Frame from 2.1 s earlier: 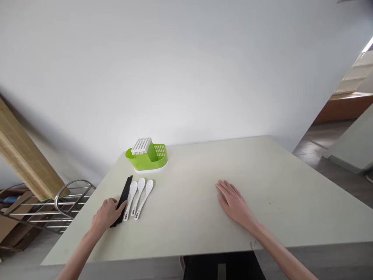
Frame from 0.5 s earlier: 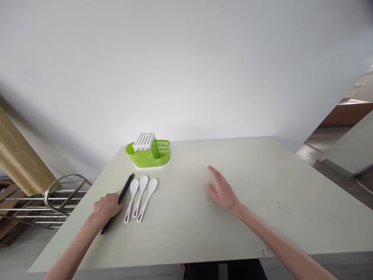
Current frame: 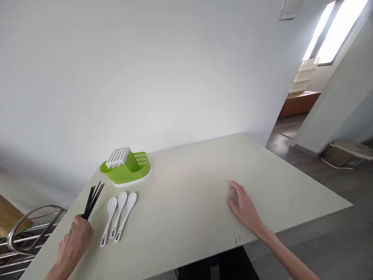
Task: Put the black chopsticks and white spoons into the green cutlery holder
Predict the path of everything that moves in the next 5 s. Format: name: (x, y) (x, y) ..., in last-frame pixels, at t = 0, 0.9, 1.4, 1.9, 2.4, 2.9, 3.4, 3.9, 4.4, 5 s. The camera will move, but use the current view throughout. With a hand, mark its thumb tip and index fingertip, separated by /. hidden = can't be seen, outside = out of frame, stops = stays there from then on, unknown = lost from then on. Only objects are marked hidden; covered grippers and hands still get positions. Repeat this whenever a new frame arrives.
green cutlery holder: (126, 169) (126, 169) (126, 169) (126, 169) (126, 169) (126, 169) (126, 169) (126, 169) (156, 160) (188, 161)
pair of black chopsticks: (125, 213) (170, 197) (168, 204) stops
pair of black chopsticks: (126, 213) (175, 197) (174, 203) stops
pair of black chopsticks: (127, 215) (176, 201) (174, 212) stops
white spoon: (109, 219) (109, 219) (112, 215) (123, 209) (173, 193) (205, 193) (195, 202) stops
white spoon: (119, 212) (119, 212) (122, 210) (126, 208) (174, 192) (206, 194) (199, 205) stops
white spoon: (127, 214) (127, 214) (130, 213) (129, 208) (176, 193) (209, 194) (203, 204) stops

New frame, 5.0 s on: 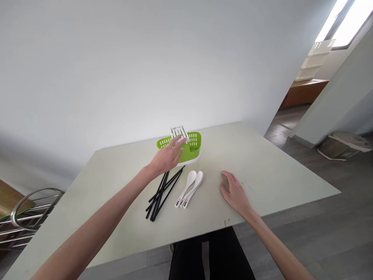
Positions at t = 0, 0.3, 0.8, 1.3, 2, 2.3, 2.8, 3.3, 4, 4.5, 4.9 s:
pair of black chopsticks: (159, 192) (159, 192) (159, 192) (158, 195) (131, 182) (129, 168) (144, 178) (127, 149) (170, 136) stops
left hand: (181, 150)/(186, 139) (162, 161)/(165, 154) (159, 185)/(157, 186) (161, 184)/(157, 186) (130, 187)/(128, 190) (131, 164)/(130, 165) (141, 170)/(144, 170) (124, 146)/(126, 147) (172, 135)/(171, 136) (170, 132)/(167, 132) (159, 164)/(157, 166)
right hand: (223, 183)/(220, 173) (223, 183)/(220, 173) (204, 160)/(194, 150) (208, 168)/(197, 156) (215, 168)/(209, 152) (192, 180)/(187, 172) (165, 192)/(160, 200) (193, 185)/(188, 181) (201, 159)/(196, 155) (207, 163)/(203, 155) (227, 177)/(225, 172)

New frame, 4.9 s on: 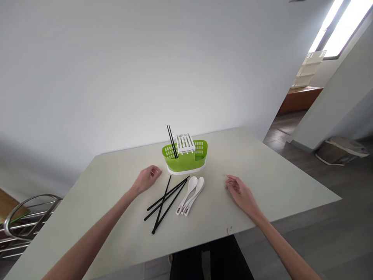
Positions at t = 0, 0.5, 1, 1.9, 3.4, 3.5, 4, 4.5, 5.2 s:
pair of black chopsticks: (167, 197) (168, 194) (157, 197) (161, 199) (137, 144) (141, 136) (167, 142) stops
pair of black chopsticks: (166, 206) (166, 206) (166, 206) (166, 206) (166, 206) (166, 206) (166, 206) (166, 206) (160, 199)
left hand: (161, 169)/(159, 172) (164, 196)/(163, 200) (159, 199)/(154, 204) (162, 211)/(164, 210) (118, 125)/(118, 128) (126, 116)/(125, 119) (164, 128)/(160, 130) (162, 133)/(161, 134) (157, 210)/(157, 209)
right hand: (229, 183)/(227, 178) (230, 186)/(227, 180) (230, 186)/(227, 180) (158, 204)/(161, 212) (198, 188)/(195, 179) (215, 181)/(212, 175) (225, 183)/(222, 179) stops

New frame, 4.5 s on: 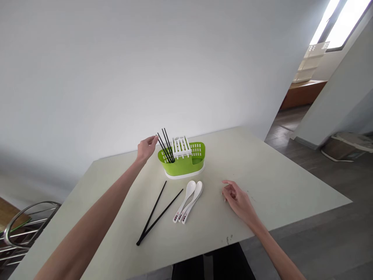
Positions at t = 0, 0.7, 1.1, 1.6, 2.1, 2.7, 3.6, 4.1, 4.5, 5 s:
pair of black chopsticks: (156, 215) (157, 205) (148, 198) (159, 181) (159, 177) (152, 145) (159, 149) stops
white spoon: (185, 200) (185, 200) (185, 200) (185, 200) (185, 200) (185, 200) (185, 200) (185, 200) (182, 206) (149, 187)
left hand: (158, 137)/(157, 138) (153, 219)/(154, 217) (147, 203)/(147, 206) (164, 187)/(166, 185) (145, 167)/(146, 167) (153, 141)/(149, 143) (161, 149)/(156, 150) (142, 175)/(144, 179) (138, 206)/(141, 208) (136, 210)/(140, 214)
right hand: (223, 189)/(221, 184) (224, 190)/(222, 186) (218, 191)/(215, 188) (172, 205)/(166, 212) (187, 200)/(181, 193) (221, 191)/(218, 184) (221, 192)/(218, 185) (207, 185)/(208, 185) (191, 185)/(193, 186) (159, 157)/(166, 161)

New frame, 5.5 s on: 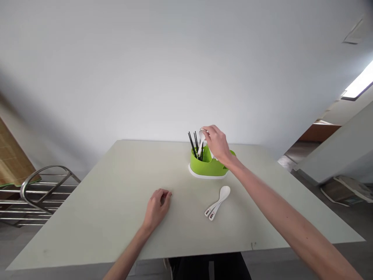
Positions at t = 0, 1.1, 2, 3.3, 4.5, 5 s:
white spoon: (201, 143) (194, 148) stops
white spoon: (217, 201) (217, 201) (223, 200) (203, 151) (197, 153) (197, 153)
white spoon: (220, 203) (220, 203) (220, 203) (220, 203) (219, 206) (223, 144)
right hand: (203, 131)/(199, 130) (238, 183)/(238, 184) (228, 190)/(227, 192) (209, 147)/(205, 149) (221, 190)/(218, 190) (235, 137)/(228, 136)

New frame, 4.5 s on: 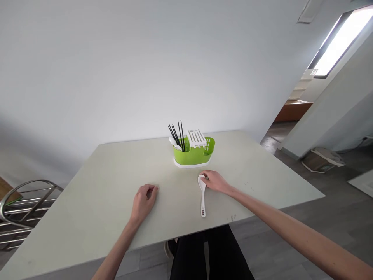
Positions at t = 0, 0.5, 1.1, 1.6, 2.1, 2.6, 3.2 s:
green cutlery holder: (194, 151) (194, 151) (194, 151) (194, 151) (194, 151) (193, 151) (210, 146)
white spoon: (203, 193) (192, 134) (185, 148) stops
right hand: (203, 178)/(201, 178) (199, 126)/(195, 125) (189, 146)/(184, 148) (197, 153)/(194, 142) (200, 164)/(201, 154) (201, 161)/(202, 158) (219, 154)/(220, 152)

